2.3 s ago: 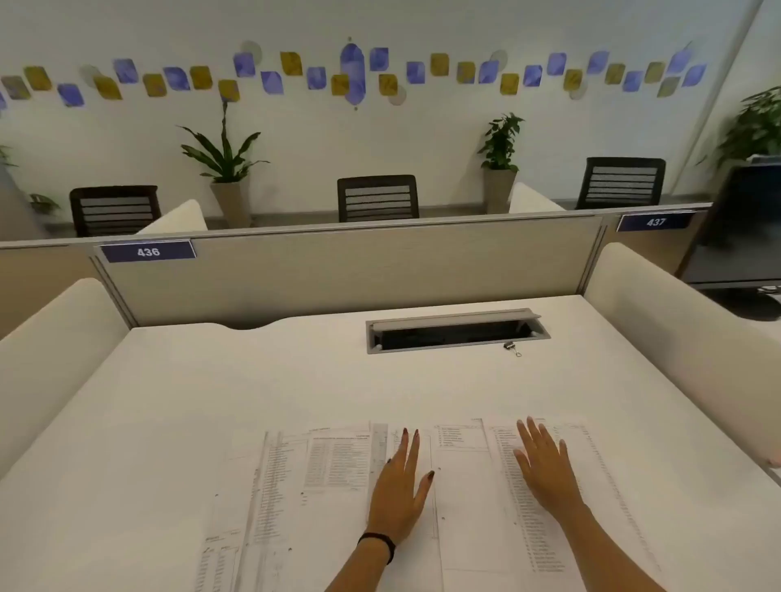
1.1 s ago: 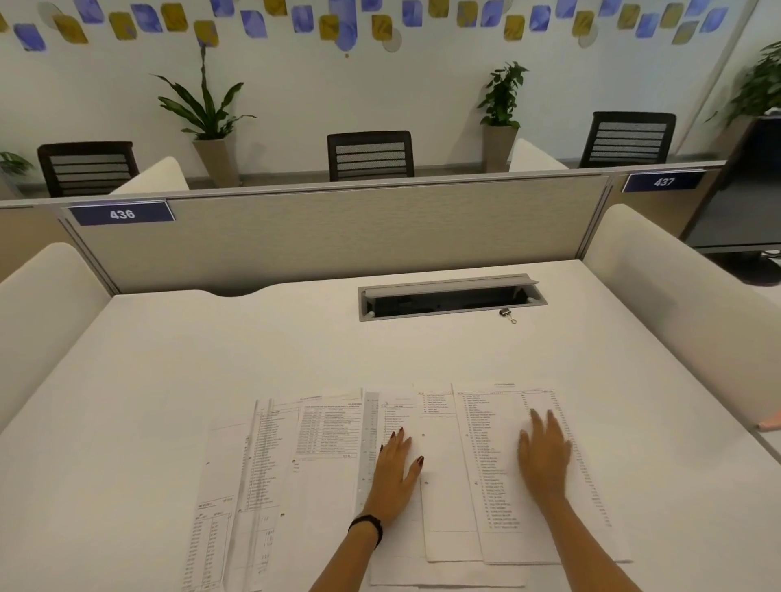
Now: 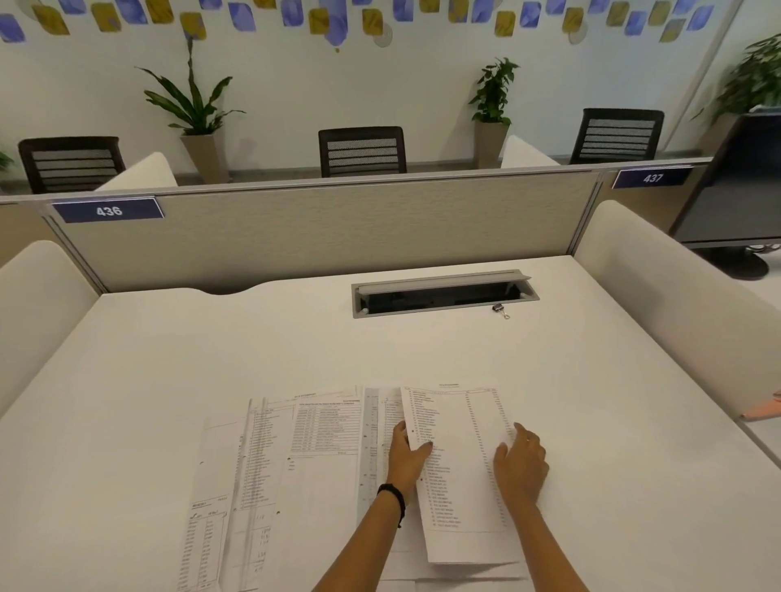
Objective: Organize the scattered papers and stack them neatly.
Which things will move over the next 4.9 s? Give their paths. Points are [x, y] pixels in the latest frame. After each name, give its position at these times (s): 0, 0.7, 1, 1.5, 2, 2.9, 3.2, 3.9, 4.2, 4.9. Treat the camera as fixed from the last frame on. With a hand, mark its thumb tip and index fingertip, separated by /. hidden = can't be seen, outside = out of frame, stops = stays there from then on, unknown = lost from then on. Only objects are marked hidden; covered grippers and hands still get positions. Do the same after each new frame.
stack of printed papers: [464, 474] [471, 401] [478, 382] [476, 386] [468, 441] [457, 475] [445, 476] [443, 473] [442, 475] [442, 434]
left hand: [432, 445]/[416, 421] [427, 385]/[424, 369] [432, 370]/[425, 352] [426, 387]/[417, 369] [417, 416]/[407, 394] [384, 451]/[373, 426] [389, 451]/[377, 426] [392, 445]/[375, 424] [393, 446]/[380, 429] [399, 404]/[391, 386]
right hand: [505, 451]/[517, 432] [517, 403]/[519, 391] [522, 380]/[524, 368] [516, 391]/[520, 381] [512, 413]/[522, 397] [508, 459]/[508, 441] [493, 458]/[493, 439] [499, 456]/[501, 439] [497, 457]/[497, 441] [501, 431]/[511, 419]

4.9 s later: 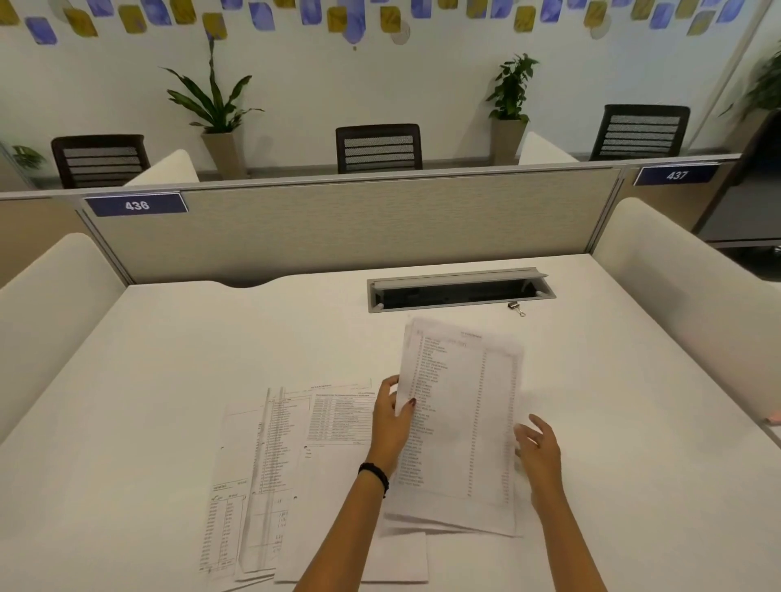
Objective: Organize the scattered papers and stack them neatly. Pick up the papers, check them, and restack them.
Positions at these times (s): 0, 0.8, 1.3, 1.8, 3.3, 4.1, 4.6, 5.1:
stack of printed papers: [456, 427] [476, 384] [476, 384] [475, 384] [446, 417] [431, 475] [418, 476] [395, 481]
left hand: [415, 396]/[406, 378] [426, 372]/[410, 352] [420, 338]/[406, 325] [409, 302]/[407, 299] [398, 377]/[382, 353] [307, 437]/[310, 420] [275, 461]/[255, 446] [307, 449]/[287, 432]
right hand: [516, 426]/[526, 414] [513, 392]/[514, 390] [511, 392]/[518, 393] [511, 394]/[514, 390] [493, 400]/[498, 389] [482, 446]/[488, 428] [467, 451]/[475, 427] [449, 450]/[455, 424]

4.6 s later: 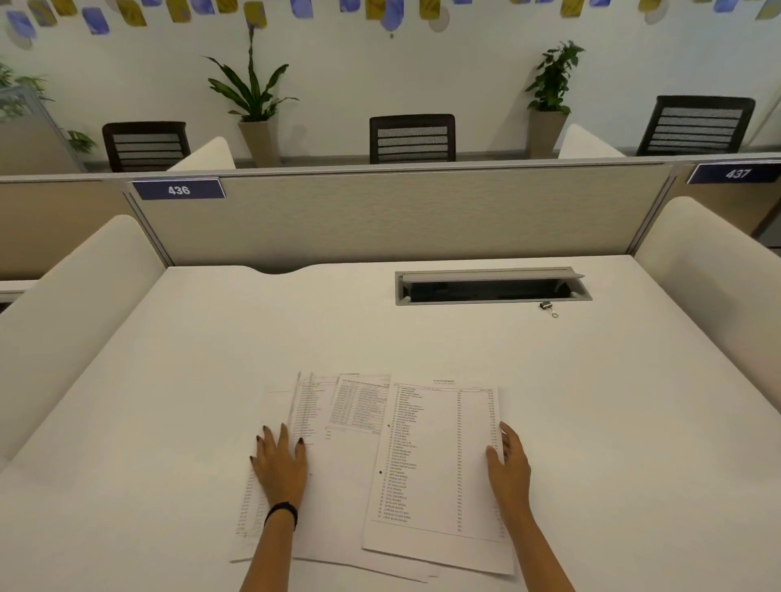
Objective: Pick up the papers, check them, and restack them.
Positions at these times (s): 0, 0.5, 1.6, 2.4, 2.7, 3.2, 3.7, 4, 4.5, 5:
stack of printed papers: [439, 471] [415, 475] [400, 460] [407, 426] [414, 386] [425, 371] [432, 363] [429, 367] [432, 371] [437, 371]
left hand: [299, 444]/[280, 428] [331, 436]/[312, 417] [369, 418]/[343, 400] [371, 377]/[366, 367] [373, 347]/[366, 337] [372, 333]/[363, 321] [377, 330]/[371, 314] [358, 308]/[363, 302] [359, 307]/[368, 304] [371, 338]/[378, 331]
right hand: [491, 451]/[499, 427] [472, 448]/[480, 423] [446, 445]/[450, 418] [456, 407]/[475, 389] [463, 380]/[463, 373] [468, 360]/[472, 348] [469, 361]/[468, 362] [467, 364]/[471, 367] [469, 367]/[470, 369] [470, 359]/[472, 367]

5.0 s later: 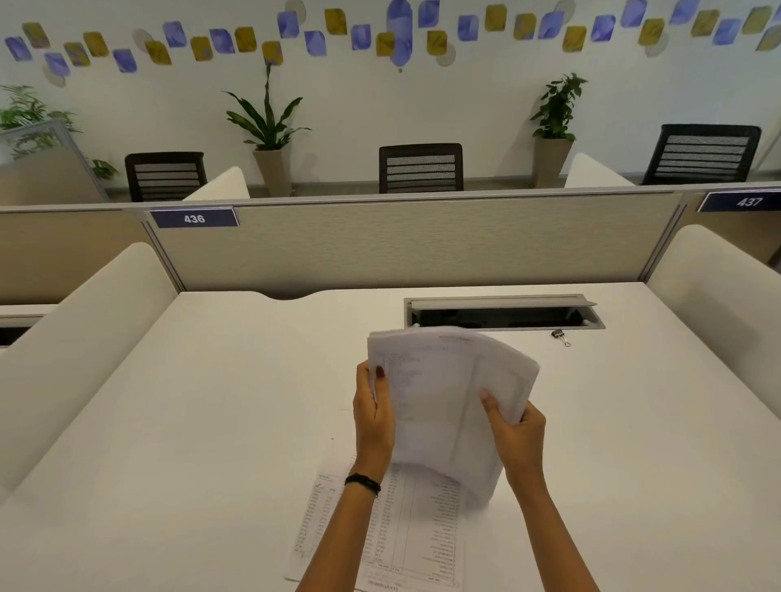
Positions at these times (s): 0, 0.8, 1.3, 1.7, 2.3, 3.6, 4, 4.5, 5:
stack of printed papers: [448, 406] [451, 470] [447, 503] [425, 514] [425, 483] [422, 404] [425, 404] [427, 409] [422, 404]
left hand: [380, 370]/[388, 364] [336, 446]/[331, 431] [348, 464]/[335, 452] [378, 465]/[368, 457] [380, 436]/[374, 424] [374, 385]/[366, 371] [372, 381]/[364, 367] [372, 386]/[365, 375] [380, 419]/[370, 404]
right hand: [482, 393]/[484, 403] [501, 434]/[500, 418] [501, 481]/[507, 455] [474, 488]/[492, 455] [472, 472]/[488, 450] [459, 403]/[460, 400] [461, 400]/[463, 399] [459, 408]/[462, 407] [457, 418]/[461, 427]

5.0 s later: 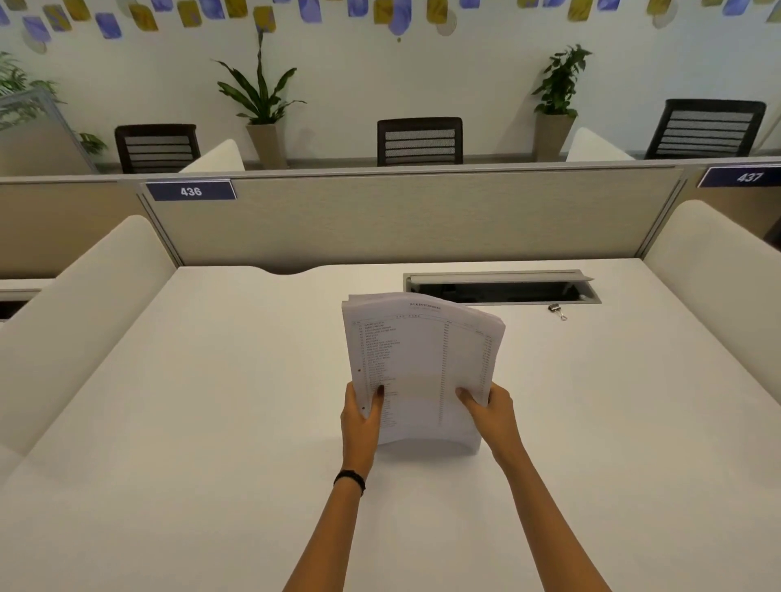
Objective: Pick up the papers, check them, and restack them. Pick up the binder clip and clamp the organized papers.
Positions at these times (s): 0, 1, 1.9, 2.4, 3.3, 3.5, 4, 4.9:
stack of printed papers: [422, 372] [426, 376] [423, 376] [425, 370] [415, 390] [410, 410] [408, 444] [408, 446]
left hand: [381, 386]/[371, 372] [366, 293]/[364, 297] [349, 308]/[358, 303] [381, 372]/[370, 356] [350, 332]/[355, 328] [347, 352]/[346, 345] [353, 380]/[352, 376] [418, 353]/[417, 340]
right hand: [456, 385]/[460, 394] [463, 383]/[466, 386] [459, 381]/[461, 388] [458, 377]/[459, 387] [451, 382]/[451, 374] [447, 387]/[447, 382] [446, 412]/[447, 403] [540, 350]/[540, 339]

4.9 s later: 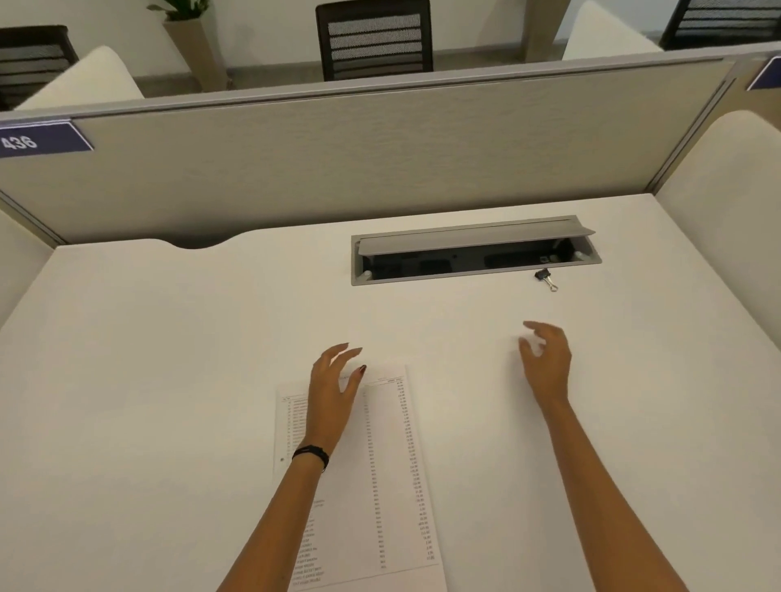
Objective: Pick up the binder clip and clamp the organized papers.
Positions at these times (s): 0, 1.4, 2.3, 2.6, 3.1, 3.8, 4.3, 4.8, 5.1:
black binder clip: [544, 277] [463, 364] [424, 418] [423, 436] [413, 460] [397, 477] [367, 472] [353, 477] [350, 475]
left hand: [362, 368]/[361, 347] [442, 384]/[449, 369] [401, 440]/[410, 428] [398, 464]/[409, 445] [388, 480]/[394, 462] [375, 488]/[376, 475] [355, 483]/[350, 450] [374, 476]/[367, 425] [365, 467]/[379, 444]
right hand: [523, 342]/[524, 327] [470, 352]/[468, 353] [431, 404]/[425, 404] [430, 419]/[425, 418] [421, 441]/[416, 444] [405, 458]/[400, 460] [383, 453]/[374, 462] [360, 463]/[350, 470] [358, 461]/[340, 461]

